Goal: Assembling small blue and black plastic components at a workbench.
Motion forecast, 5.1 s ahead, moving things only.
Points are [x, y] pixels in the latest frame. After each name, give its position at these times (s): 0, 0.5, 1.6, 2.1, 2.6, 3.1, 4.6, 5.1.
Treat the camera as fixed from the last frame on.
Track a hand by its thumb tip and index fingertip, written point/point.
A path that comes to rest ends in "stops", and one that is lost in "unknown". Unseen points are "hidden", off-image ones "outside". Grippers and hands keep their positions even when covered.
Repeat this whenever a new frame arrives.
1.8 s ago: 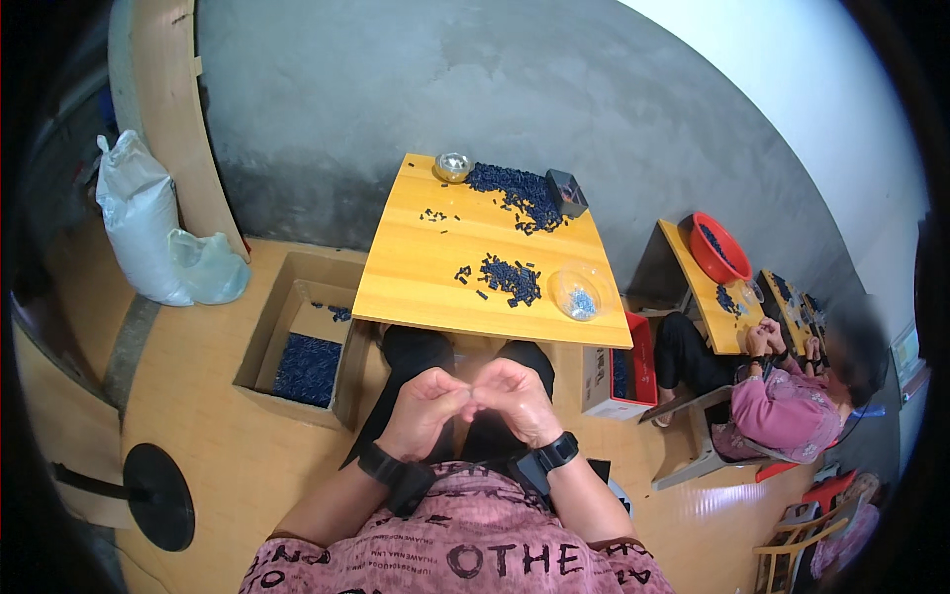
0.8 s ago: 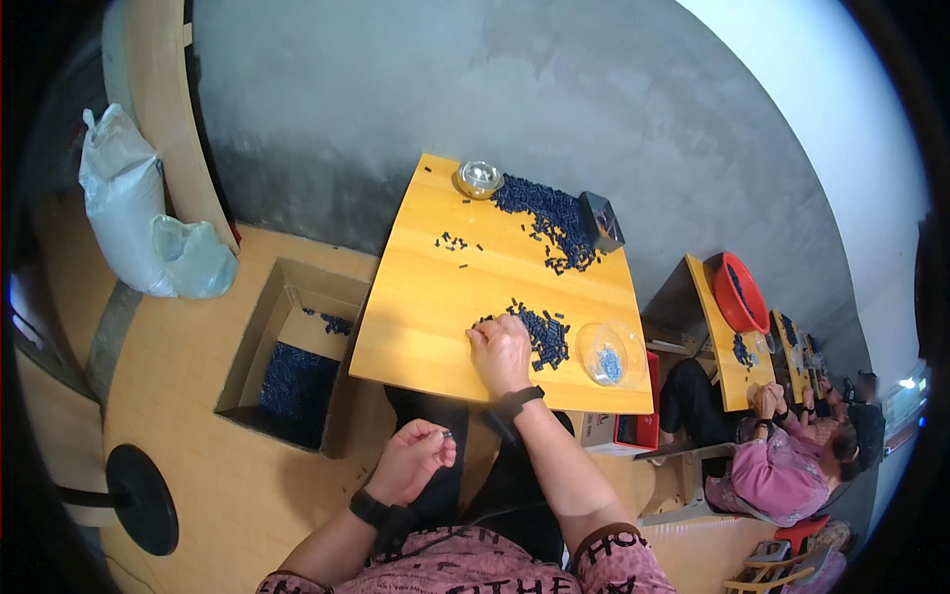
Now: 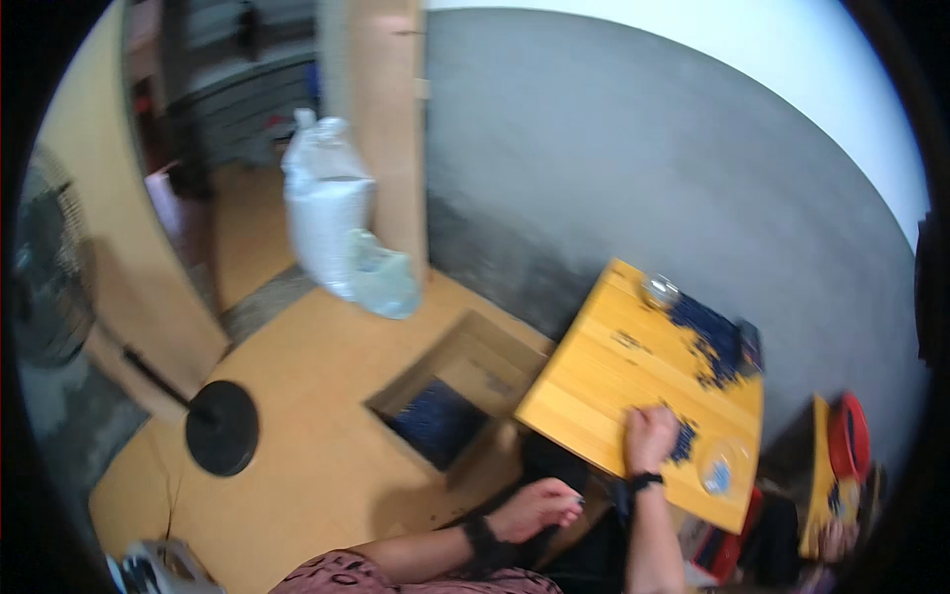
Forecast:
small black plastic component: [579, 502] [587, 497] [607, 572] [608, 573] [606, 571] [606, 567] [608, 561] [611, 540]
left hand: [570, 498]/[575, 500] [575, 495]/[583, 493] [600, 565]/[606, 564] [604, 570]/[603, 569] [603, 567]/[603, 566] [601, 561]/[601, 560] [599, 560]/[608, 558] [598, 546]/[611, 532]
right hand: [637, 415]/[640, 418] [644, 476]/[648, 474] [616, 591]/[626, 585] [618, 591]/[628, 590] [621, 592]/[634, 591] [626, 585]/[625, 573] [611, 575]/[622, 569] [601, 567]/[627, 555]

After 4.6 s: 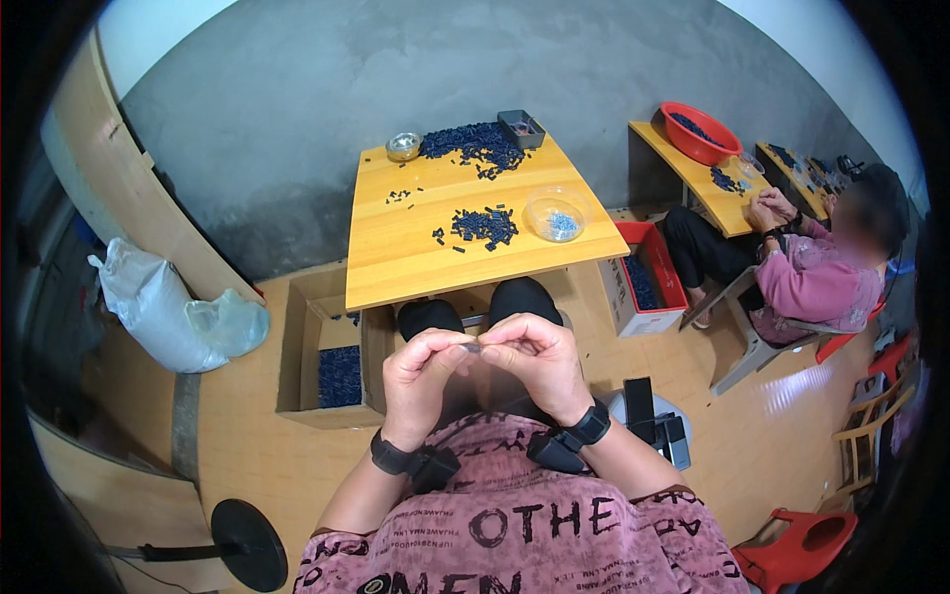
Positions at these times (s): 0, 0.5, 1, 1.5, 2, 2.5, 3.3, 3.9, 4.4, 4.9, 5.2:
small black plastic component: [469, 346] [462, 329] hidden hidden hidden hidden [485, 340] [386, 328] hidden hidden hidden
left hand: [462, 351]/[468, 344] [461, 343]/[461, 325] [476, 352]/[473, 329] [490, 357]/[485, 327] [491, 361]/[491, 335] [492, 361]/[486, 327] [489, 354]/[484, 322] [385, 336]/[380, 323] [314, 363]/[306, 354] [388, 277]/[388, 262] [436, 255]/[431, 252]
right hand: [486, 356]/[488, 343] [479, 357]/[479, 329] [479, 365]/[477, 340] [489, 352]/[480, 331] [492, 357]/[483, 335] [490, 353]/[481, 330] [489, 350]/[481, 327] [512, 286]/[509, 275] [562, 225]/[561, 220] stops

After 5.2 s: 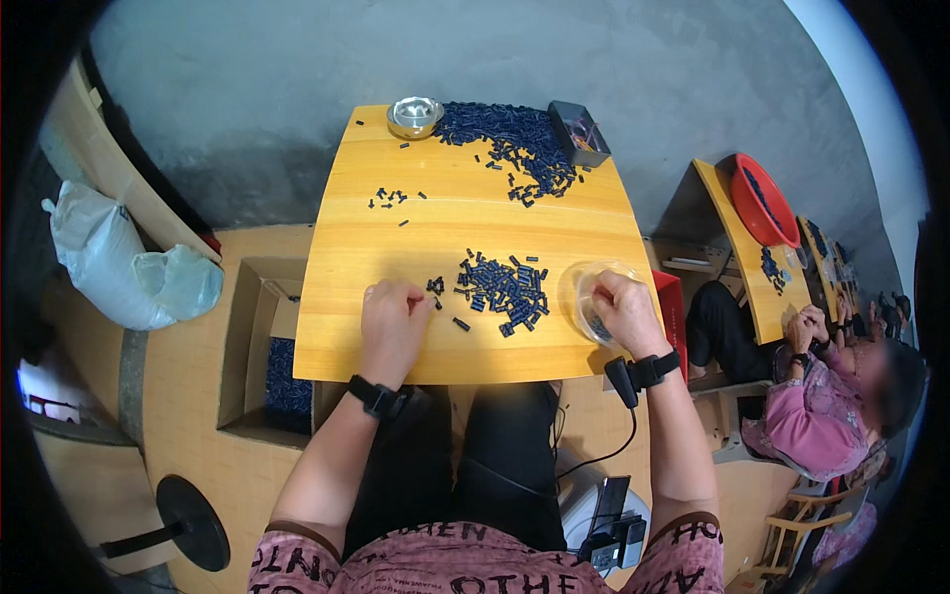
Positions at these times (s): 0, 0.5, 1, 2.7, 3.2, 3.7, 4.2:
small black plastic component: hidden [433, 299] [393, 363] [484, 432] [495, 469] stops
tiny light blue insert: hidden hidden hidden [577, 335] [532, 456] [496, 472] [493, 470]
left hand: [427, 308]/[421, 303] [428, 309]/[419, 306] [395, 365]/[388, 362] [479, 437]/[488, 422] [486, 470]/[495, 460] [470, 466]/[477, 459] [472, 467]/[474, 465]
right hand: [599, 298]/[598, 292] [600, 310]/[602, 302] [597, 298]/[595, 294] [590, 359]/[581, 350] [539, 459]/[541, 446] [501, 484]/[505, 474] [497, 477]/[501, 471]

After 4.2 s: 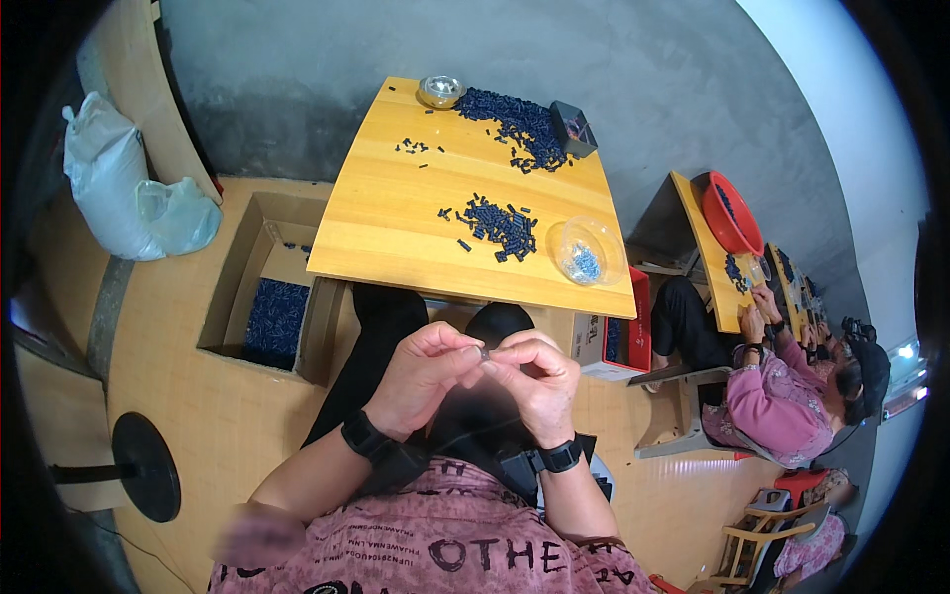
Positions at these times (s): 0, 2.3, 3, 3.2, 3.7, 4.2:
small black plastic component: [484, 353] [409, 303] [456, 329] [472, 349] [491, 363] [498, 369]
dark blue plastic sleeve: hidden [464, 250] [507, 339] [514, 358] [499, 371] [508, 377]
left hand: [469, 351]/[470, 348] [397, 304]/[399, 300] [437, 327]/[446, 321] [451, 343]/[461, 335] [473, 359]/[481, 349] [479, 365]/[486, 356]
right hand: [489, 365]/[495, 355] [474, 262]/[478, 261] [509, 341]/[504, 327] [524, 371]/[521, 351] [505, 380]/[512, 364] [509, 389]/[523, 382]

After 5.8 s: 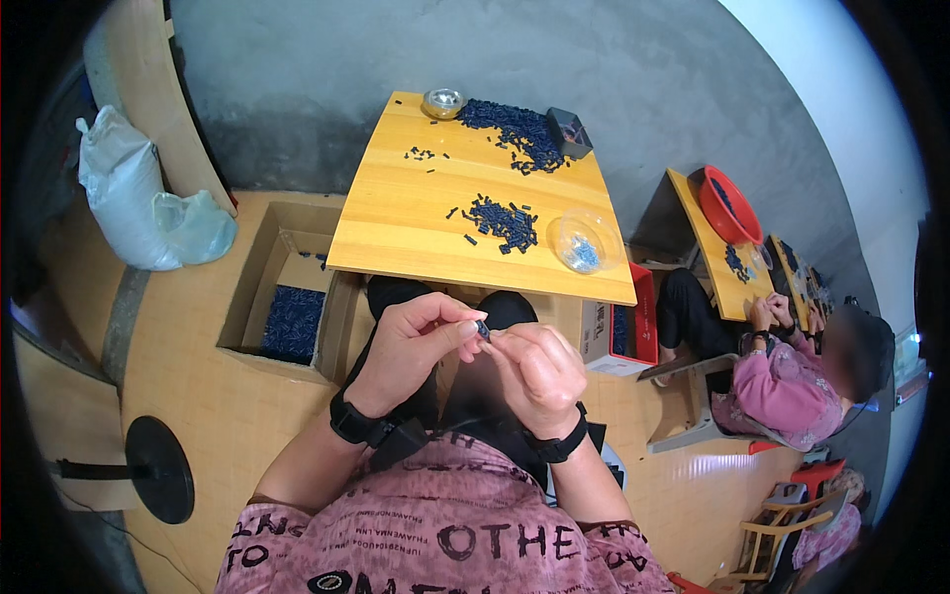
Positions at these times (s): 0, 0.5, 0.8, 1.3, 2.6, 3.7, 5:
small black plastic component: [481, 327] [465, 301] [454, 270] [444, 233] hidden [446, 234] [456, 234]
dark blue plastic sleeve: [485, 334] [469, 306] hidden hidden hidden hidden hidden
left hand: [472, 328]/[480, 324] [458, 301]/[464, 297] [448, 269]/[449, 264] [445, 236]/[445, 221] [456, 244]/[448, 241] [442, 249]/[448, 221] [450, 234]/[455, 229]
right hand: [492, 344]/[502, 339] [475, 313]/[481, 306] [461, 275]/[468, 271] [455, 243]/[459, 238] [460, 243]/[463, 241] [459, 237]/[458, 233] [463, 242]/[466, 239]

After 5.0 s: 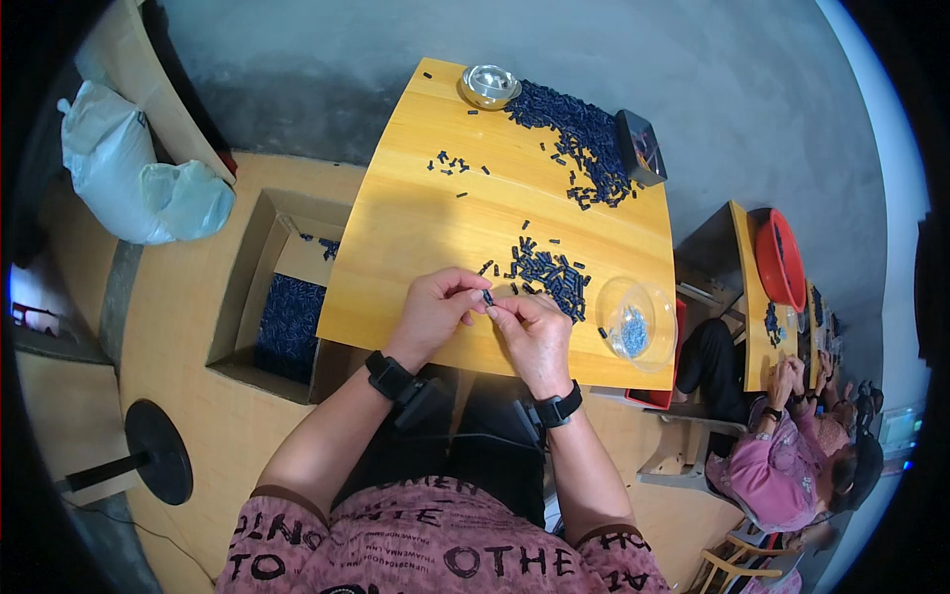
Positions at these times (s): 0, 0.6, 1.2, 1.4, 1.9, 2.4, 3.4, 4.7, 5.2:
left hand: [479, 293]/[486, 285] [486, 300]/[489, 287] [485, 303]/[490, 287] [492, 308]/[490, 304] [492, 310]/[489, 311] [357, 294]/[357, 284] [499, 321]/[480, 250] [551, 360]/[573, 310] [545, 353]/[572, 314]
right hand: [495, 310]/[499, 307] [494, 309]/[500, 308] [488, 303]/[498, 303] [491, 308]/[499, 306] [496, 310]/[500, 307] [531, 286]/[526, 285] [565, 345]/[566, 331] [631, 335]/[628, 329] [624, 336]/[619, 329]

